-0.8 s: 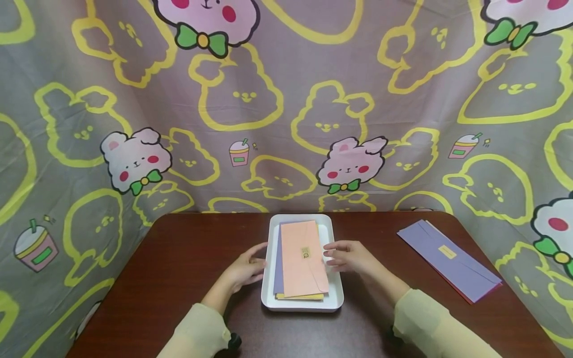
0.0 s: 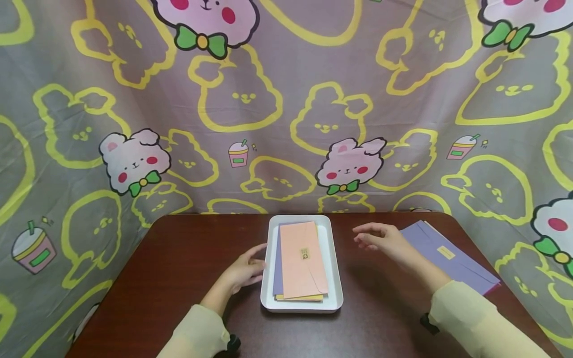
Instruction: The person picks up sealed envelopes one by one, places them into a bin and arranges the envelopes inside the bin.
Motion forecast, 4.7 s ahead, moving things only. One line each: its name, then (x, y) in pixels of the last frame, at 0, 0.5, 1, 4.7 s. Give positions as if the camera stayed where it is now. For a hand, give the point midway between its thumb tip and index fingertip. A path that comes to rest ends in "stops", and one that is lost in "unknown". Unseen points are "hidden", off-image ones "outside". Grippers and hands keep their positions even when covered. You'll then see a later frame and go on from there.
purple envelope with gold seal: (449, 257) (449, 257) (449, 257) (437, 261)
right hand: (356, 234) (395, 228) (423, 233) (460, 259)

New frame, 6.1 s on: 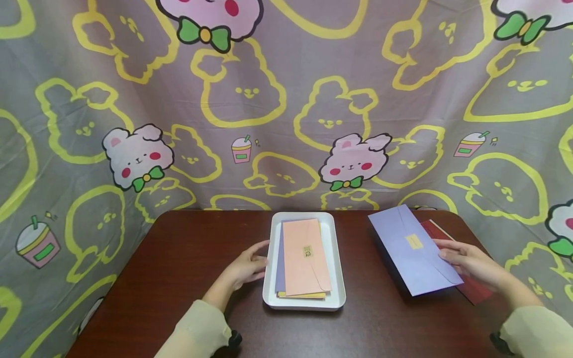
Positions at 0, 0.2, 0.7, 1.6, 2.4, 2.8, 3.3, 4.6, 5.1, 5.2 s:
purple envelope with gold seal: (414, 249) (406, 249) (389, 250) (363, 252) (345, 247) (334, 246) (325, 243) (305, 251) stops
right hand: (433, 248) (429, 248) (412, 248) (385, 248) (365, 247) (353, 247) (344, 244) (322, 252) (321, 256) (322, 257)

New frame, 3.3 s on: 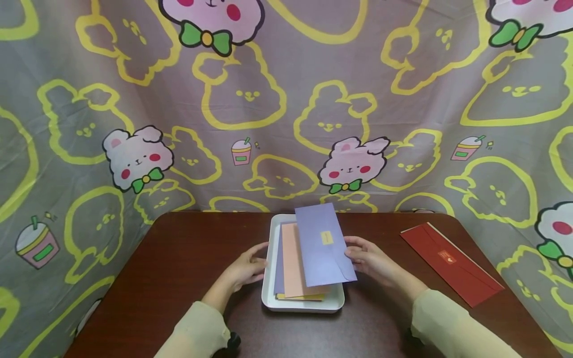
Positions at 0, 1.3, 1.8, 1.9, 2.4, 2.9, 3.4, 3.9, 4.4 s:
purple envelope with gold seal: (324, 245) (304, 253) (305, 255) (305, 255) (298, 259) stops
right hand: (342, 246) (321, 254) (320, 258) (321, 258) (325, 256) (330, 248) (351, 235) (376, 230) (406, 228)

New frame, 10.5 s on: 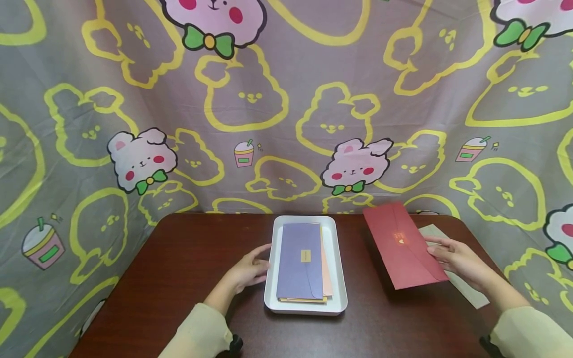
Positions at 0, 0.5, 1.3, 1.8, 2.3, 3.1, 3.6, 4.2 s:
red envelope: (403, 245) (385, 248) (361, 248) (342, 251) (331, 252) (313, 257) (306, 259) (304, 258)
right hand: (425, 244) (407, 247) (382, 247) (363, 251) (350, 253) (331, 258) (325, 260) (320, 259)

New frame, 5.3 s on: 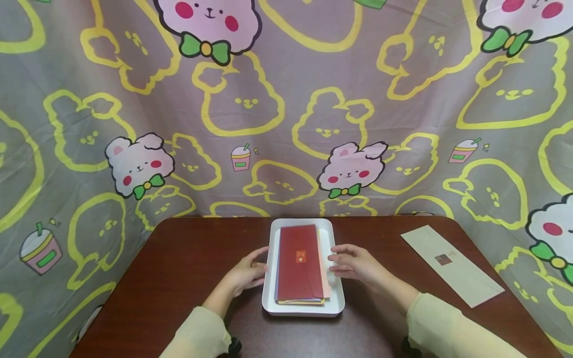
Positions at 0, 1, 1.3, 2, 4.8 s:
right hand: (333, 255) (384, 231) (399, 229) (427, 239) unknown

